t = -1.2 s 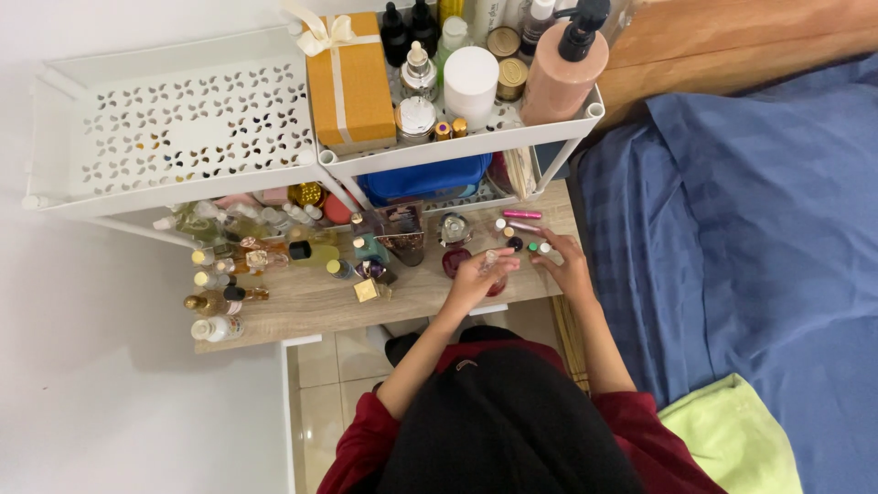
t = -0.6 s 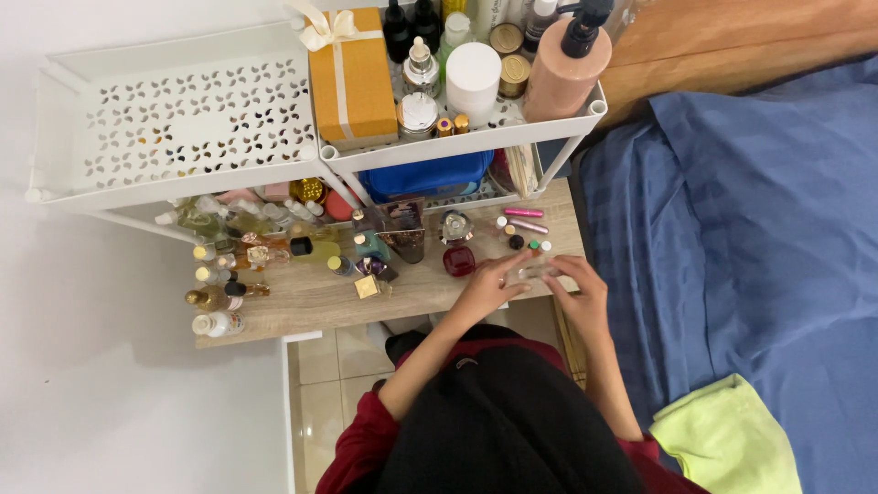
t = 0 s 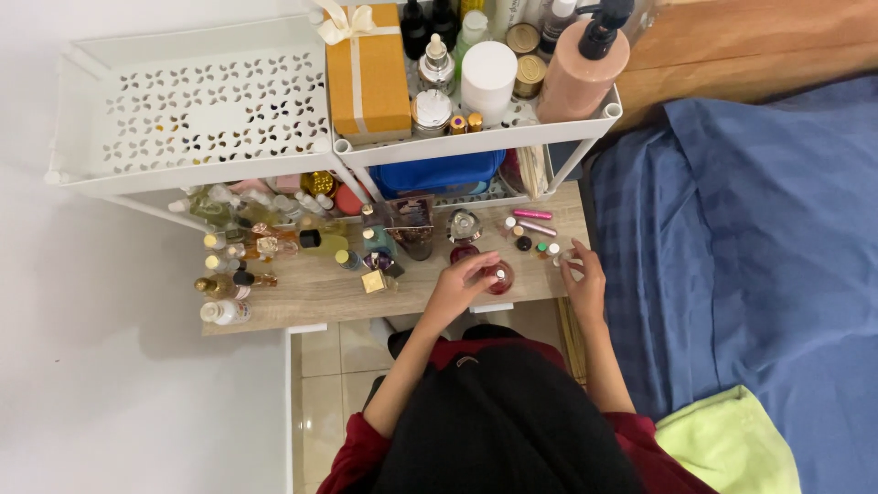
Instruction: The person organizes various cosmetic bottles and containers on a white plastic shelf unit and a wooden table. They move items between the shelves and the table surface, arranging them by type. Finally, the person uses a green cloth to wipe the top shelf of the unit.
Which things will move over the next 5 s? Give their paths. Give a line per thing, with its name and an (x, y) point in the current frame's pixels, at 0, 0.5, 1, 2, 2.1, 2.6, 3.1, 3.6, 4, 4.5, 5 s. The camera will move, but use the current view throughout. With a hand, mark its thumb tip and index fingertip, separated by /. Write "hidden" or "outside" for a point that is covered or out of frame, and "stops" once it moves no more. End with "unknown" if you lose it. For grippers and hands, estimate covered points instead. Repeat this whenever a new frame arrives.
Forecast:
light green cloth: (734, 442) (734, 442) (734, 442) (734, 442) (734, 442) (734, 442) (771, 478) (751, 423) (625, 348) (345, 289) (61, 309)
left hand: (494, 279)/(495, 253) (480, 285)/(481, 261) (347, 280)/(338, 251) (281, 186)/(295, 161) (255, 183)/(270, 154) (275, 168)/(278, 150) (590, 312)/(602, 308) (671, 333)/(689, 367) (541, 277)/(596, 296) (365, 284)/(368, 273) (192, 286)/(182, 288)
right hand: (561, 261)/(572, 237) (564, 276)/(574, 244) (581, 232)/(589, 215) (521, 315)/(525, 308) (527, 333)/(532, 327) (666, 398)/(706, 414) (698, 391)/(749, 418) (627, 422)/(652, 401) (605, 357)/(663, 321) (422, 286)/(443, 260) (248, 327)/(267, 249)

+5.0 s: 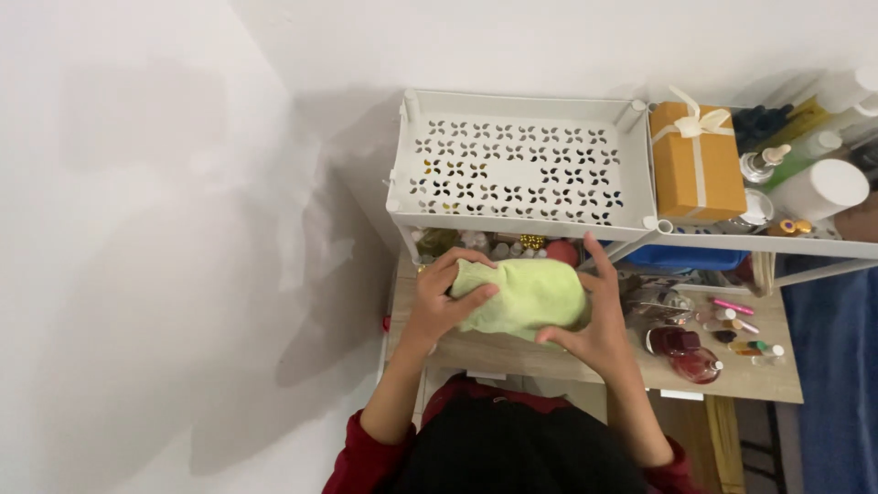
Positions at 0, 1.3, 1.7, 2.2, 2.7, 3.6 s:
light green cloth: (521, 295) (600, 134) (507, 144) (548, 164) (451, 144) (553, 152)
left hand: (495, 289)/(473, 289) (415, 198)/(405, 182) (418, 189)/(414, 174) (418, 191)/(411, 175) (429, 199)/(398, 157) (426, 194)/(396, 160)
right hand: (532, 341)/(566, 269) (599, 159)/(620, 142) (526, 160)/(514, 131) (571, 174)/(562, 164) (465, 172)/(444, 139) (587, 158)/(557, 139)

